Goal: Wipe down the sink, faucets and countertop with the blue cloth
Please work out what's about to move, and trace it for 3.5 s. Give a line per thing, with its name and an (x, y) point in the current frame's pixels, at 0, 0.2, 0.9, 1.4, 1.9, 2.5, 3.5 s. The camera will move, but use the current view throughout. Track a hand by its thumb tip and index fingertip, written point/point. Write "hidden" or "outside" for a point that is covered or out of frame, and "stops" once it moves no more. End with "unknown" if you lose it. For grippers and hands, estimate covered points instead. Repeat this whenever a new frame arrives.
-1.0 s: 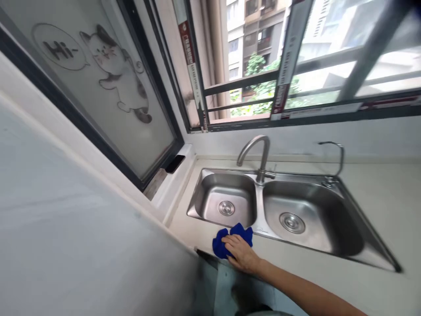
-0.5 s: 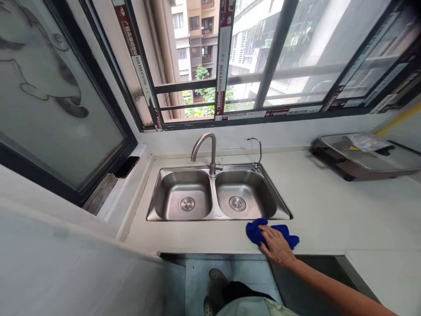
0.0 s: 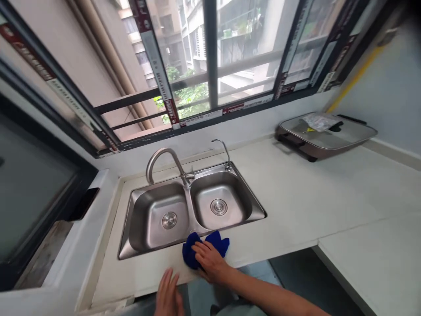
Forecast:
blue cloth: (205, 248) (229, 241) (391, 225) (273, 225) (238, 239) (273, 219) (302, 208)
left hand: (173, 294)/(175, 278) (215, 259)/(214, 240) (240, 244)/(244, 229) (239, 250)/(247, 244) (236, 236)/(239, 231) (260, 205)/(258, 215) (318, 222)/(318, 203)
right hand: (199, 271)/(193, 258) (228, 263)/(220, 251) (365, 216)/(380, 214) (261, 230)/(260, 218) (244, 230)/(239, 220) (283, 202)/(278, 210) (348, 228)/(351, 214)

